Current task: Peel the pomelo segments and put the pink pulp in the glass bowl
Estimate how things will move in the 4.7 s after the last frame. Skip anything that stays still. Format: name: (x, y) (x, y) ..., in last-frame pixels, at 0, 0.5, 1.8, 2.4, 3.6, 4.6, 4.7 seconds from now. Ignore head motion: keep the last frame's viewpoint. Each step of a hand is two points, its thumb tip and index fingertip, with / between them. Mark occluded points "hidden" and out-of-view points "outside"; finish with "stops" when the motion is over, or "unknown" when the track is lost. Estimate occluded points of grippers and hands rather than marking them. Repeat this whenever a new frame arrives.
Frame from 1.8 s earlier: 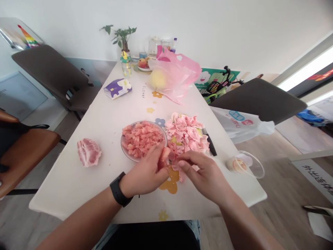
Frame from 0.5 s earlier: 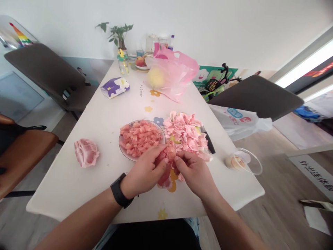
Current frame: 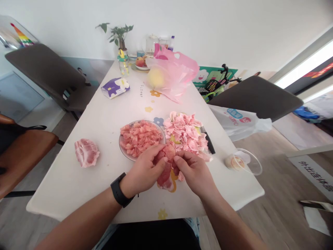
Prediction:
partly peeled pink pomelo segment: (167, 165) (167, 163) (157, 167) (156, 164) (153, 165) (156, 166) (156, 166)
left hand: (165, 158)/(167, 146) (166, 159)/(168, 146) (164, 153)/(167, 148) (164, 148)/(165, 153) (160, 147)/(161, 145) (165, 147)/(164, 151) (165, 147)/(164, 152)
right hand: (173, 157)/(173, 162) (173, 160)/(173, 162) (178, 159)/(179, 159) (176, 156)/(177, 156) (193, 136)/(188, 134) (174, 156)/(171, 162) (174, 157)/(171, 162)

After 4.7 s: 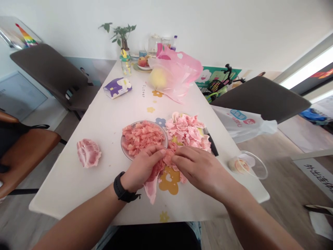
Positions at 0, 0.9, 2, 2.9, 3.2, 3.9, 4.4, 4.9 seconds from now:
partly peeled pink pomelo segment: (158, 169) (157, 169) (158, 177) (137, 151) (139, 152) (142, 156) (133, 148) (140, 155)
left hand: (168, 149)/(167, 154) (168, 149)/(167, 154) (175, 159)/(169, 158) (138, 132)/(141, 138) (141, 133)/(139, 135) (149, 135)/(152, 143) (134, 126)/(137, 130) (147, 129)/(150, 134)
right hand: (177, 159)/(173, 164) (178, 160)/(171, 159) (170, 157)/(169, 159) (156, 135)/(152, 135) (156, 133)/(152, 129) (159, 139)/(156, 131) (156, 136)/(150, 133) (147, 135)/(143, 132)

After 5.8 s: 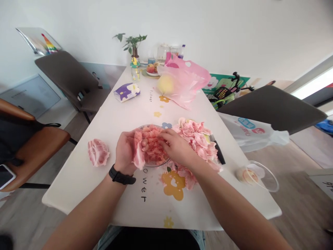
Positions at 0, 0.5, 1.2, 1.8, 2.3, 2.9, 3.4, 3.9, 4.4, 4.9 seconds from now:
partly peeled pink pomelo segment: (138, 150) (145, 152) (150, 151) (141, 148) (141, 149) (148, 154) (147, 152) (150, 157) (152, 158) (152, 156)
left hand: (137, 132)/(140, 136) (146, 134)/(148, 130) (150, 134)/(149, 134) (142, 129)/(141, 130) (143, 129)/(143, 130) (153, 135)/(152, 137) (149, 136)/(148, 136) (160, 149)/(158, 149) (164, 149)/(159, 152) (162, 148)/(160, 149)
right hand: (162, 141)/(158, 142) (155, 139)/(156, 143) (150, 136)/(154, 143) (159, 134)/(161, 134) (160, 133)/(159, 140) (152, 137)/(152, 137) (158, 134)/(161, 135) (159, 138)/(163, 137) (166, 141)/(172, 141) (164, 140)/(169, 141)

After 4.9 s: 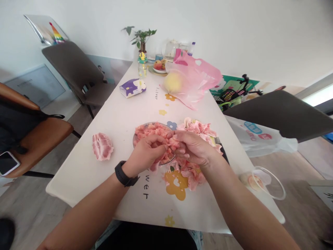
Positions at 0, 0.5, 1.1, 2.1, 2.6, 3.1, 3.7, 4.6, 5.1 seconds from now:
partly peeled pink pomelo segment: (159, 154) (151, 143) (139, 141) (150, 149) (155, 151) (156, 153) (161, 145) (160, 138) (159, 139)
left hand: (169, 147)/(166, 147) (159, 142)/(158, 141) (139, 121)/(135, 125) (150, 134)/(151, 133) (155, 139)/(156, 138) unknown
right hand: (172, 139)/(176, 141) (169, 149)/(165, 144) (160, 122)/(155, 118) (161, 137)/(163, 141) (160, 148)/(162, 149) (160, 151)/(164, 155) (162, 139)/(165, 145) (162, 141)/(165, 142) (167, 140)/(163, 139)

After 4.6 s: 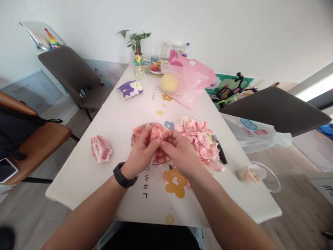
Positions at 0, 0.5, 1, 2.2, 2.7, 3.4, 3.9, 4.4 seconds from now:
partly peeled pink pomelo segment: (157, 138) (156, 139) (142, 131) (149, 144) (157, 145) (145, 149) (150, 147) (151, 141)
left hand: (159, 137)/(159, 126) (159, 144)/(159, 127) (147, 130)/(145, 122) unknown
right hand: (159, 141)/(162, 141) (164, 140)/(160, 139) (161, 127)/(157, 130) (159, 133)/(167, 143) (168, 139)/(174, 146) (179, 128)/(183, 136) (198, 145)/(208, 153) (201, 140)/(210, 148)

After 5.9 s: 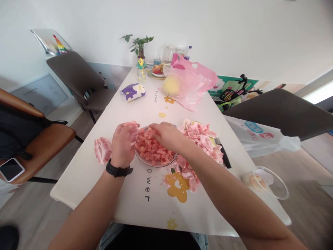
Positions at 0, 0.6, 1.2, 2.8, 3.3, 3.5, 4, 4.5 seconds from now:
partly peeled pink pomelo segment: (133, 134) (133, 134) (151, 139) (157, 153) (160, 151) (164, 151) (166, 152) (161, 152)
left hand: (133, 124)/(133, 125) (133, 124)/(131, 125) (155, 142)/(151, 134) unknown
right hand: (154, 133)/(149, 128) (139, 143)/(139, 146) (155, 141)/(143, 133) (166, 159)/(156, 149) (162, 158)/(163, 145) (166, 157)/(164, 145) (168, 157)/(169, 148) (173, 149)/(177, 141)

